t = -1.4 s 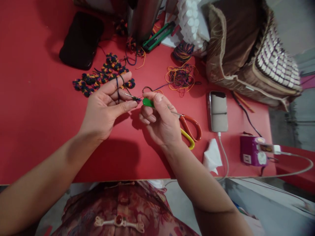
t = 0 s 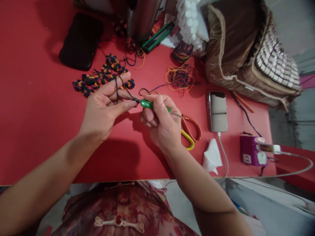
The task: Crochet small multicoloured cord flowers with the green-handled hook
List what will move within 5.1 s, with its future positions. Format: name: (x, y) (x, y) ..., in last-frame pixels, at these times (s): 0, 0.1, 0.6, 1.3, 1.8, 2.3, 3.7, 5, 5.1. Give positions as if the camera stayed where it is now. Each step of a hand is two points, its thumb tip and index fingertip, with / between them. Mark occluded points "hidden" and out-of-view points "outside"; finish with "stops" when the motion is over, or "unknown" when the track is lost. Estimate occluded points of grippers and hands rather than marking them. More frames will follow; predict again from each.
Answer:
green-handled crochet hook: (155, 107) (156, 108) (153, 117) (158, 110) (161, 110) (167, 110) (156, 103) (156, 106) (157, 107)
left hand: (141, 102)/(132, 77) (140, 102)/(132, 77) (141, 102)/(131, 78) (135, 99)/(126, 73) (136, 99)/(128, 77) (137, 99)/(129, 77) (140, 101)/(130, 76) (139, 100)/(127, 73) (139, 101)/(128, 74)
right hand: (156, 92)/(147, 99) (157, 92)/(147, 100) (144, 105)/(137, 107) (156, 100)/(149, 100) (157, 101)/(151, 100) (163, 99)/(156, 99) (157, 90)/(152, 95) (156, 94)/(145, 92) (156, 97)/(145, 91)

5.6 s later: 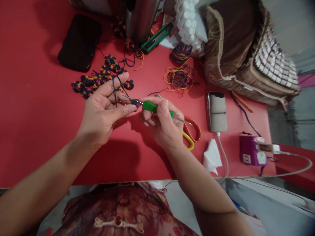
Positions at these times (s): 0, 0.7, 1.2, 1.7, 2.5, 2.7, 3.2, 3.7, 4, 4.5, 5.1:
green-handled crochet hook: (158, 109) (157, 108) (154, 111) (158, 116) (162, 111) (166, 110) (175, 111) (174, 113) (174, 119) (163, 134) (156, 141)
small multicoloured cord flower in progress: (136, 104) (136, 104) (136, 105) (138, 105) (145, 119) (146, 123) (145, 128) (142, 129) (140, 126) (136, 116) (135, 112)
left hand: (139, 106)/(127, 75) (141, 106)/(126, 75) (139, 107)/(130, 81) (140, 109)/(130, 76) (148, 122)/(142, 86) (150, 127)/(145, 90) (147, 129)/(147, 96) (143, 128)/(142, 97) (141, 124)/(138, 98) (139, 118)/(131, 94) (139, 115)/(134, 94)
right hand: (159, 98)/(141, 100) (161, 90)/(141, 104) (151, 102)/(136, 105) (156, 108)/(140, 100) (160, 77)/(150, 110) (167, 75)/(152, 112) (175, 79)/(156, 115) (162, 88)/(152, 117) (152, 99)/(150, 123) (133, 126)/(133, 126) (128, 130)/(126, 124)

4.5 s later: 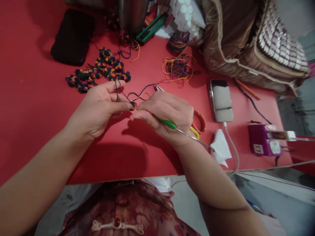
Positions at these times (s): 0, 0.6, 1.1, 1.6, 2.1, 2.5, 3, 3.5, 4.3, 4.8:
green-handled crochet hook: (163, 122) (156, 130) (146, 133) (147, 123) (150, 126) (153, 121) (159, 116) (168, 108) (169, 97) (160, 92)
small multicoloured cord flower in progress: (133, 106) (132, 101) (133, 97) (131, 96) (129, 94) (128, 94) (128, 95) (129, 103) (138, 104) (136, 93)
left hand: (137, 108)/(127, 85) (136, 104)/(131, 84) (134, 97)/(130, 62) (130, 99)/(133, 56) (125, 96)/(127, 55) (127, 95)/(130, 59) (128, 96)/(134, 62) (131, 104)/(149, 79) (144, 101)/(146, 77) (137, 91)/(131, 68)
right hand: (130, 115)/(131, 116) (125, 121)/(123, 113) (125, 108)/(126, 106) (127, 108)/(127, 104) (127, 111)/(128, 105) (128, 110)/(128, 105) (131, 108)/(131, 107) (136, 100)/(138, 108) (153, 83)/(150, 98) (151, 77)/(147, 86)

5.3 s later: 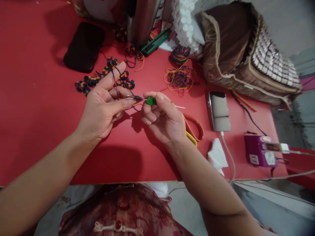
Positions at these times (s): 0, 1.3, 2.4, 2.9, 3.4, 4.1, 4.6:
green-handled crochet hook: (157, 102) (159, 104) (151, 112) (159, 105) (163, 104) (174, 104) (179, 105)
small multicoloured cord flower in progress: (138, 100) (140, 103) (138, 101) (135, 97) (134, 96) (135, 99) (137, 106)
left hand: (140, 102)/(132, 67) (140, 101)/(130, 64) (145, 100)/(124, 64) (137, 99)/(124, 69) (135, 97)/(120, 66) (139, 100)/(129, 69) (138, 106)/(134, 73)
right hand: (153, 91)/(145, 96) (158, 86)/(148, 96) (138, 104)/(135, 103) (154, 92)/(148, 93) (159, 93)/(151, 95) (166, 92)/(158, 100) (175, 89)/(163, 103)

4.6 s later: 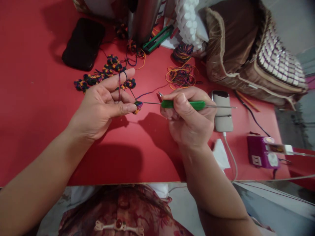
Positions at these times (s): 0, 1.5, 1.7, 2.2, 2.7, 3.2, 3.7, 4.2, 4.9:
green-handled crochet hook: (183, 105) (158, 104) (158, 119) (157, 111) (163, 115) (158, 109) (160, 106) stops
small multicoloured cord flower in progress: (138, 106) (137, 99) (134, 101) (135, 103) (139, 103) stops
left hand: (139, 106)/(136, 71) (139, 99)/(129, 70) (139, 101)/(129, 69) (141, 103)/(135, 72) (148, 106)/(135, 71) (141, 103)/(134, 75) (139, 102)/(131, 72) (143, 101)/(132, 71) (143, 102)/(132, 70)
right hand: (179, 88)/(165, 103) (156, 93)/(141, 94) (142, 114)/(136, 105) (157, 100)/(141, 126) (160, 107)/(140, 125) (163, 91)/(145, 114) (151, 97)/(145, 92) (156, 91)/(144, 98) (154, 92)/(142, 96)

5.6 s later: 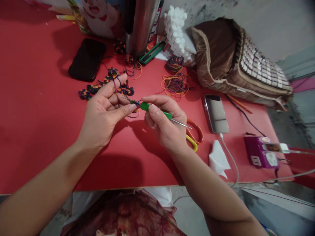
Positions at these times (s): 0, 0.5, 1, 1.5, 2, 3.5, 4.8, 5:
green-handled crochet hook: (156, 111) (150, 117) (156, 111) (157, 110) (157, 111) (158, 112) (160, 117) (162, 112)
small multicoloured cord flower in progress: (135, 105) (134, 104) (132, 101) (129, 100) (131, 101) (122, 99) (118, 114) (130, 110)
left hand: (141, 105)/(131, 80) (138, 105)/(128, 78) (134, 101)/(123, 74) (133, 99)/(121, 72) (133, 100)/(120, 70) (128, 99)/(121, 69) (122, 111)/(135, 92) (134, 111)/(137, 84)
right hand: (147, 103)/(142, 99) (140, 115)/(138, 100) (149, 106)/(145, 101) (153, 106)/(147, 102) (152, 106)/(148, 102) (150, 108)/(145, 103) (153, 113)/(148, 115) (159, 105)/(153, 107)

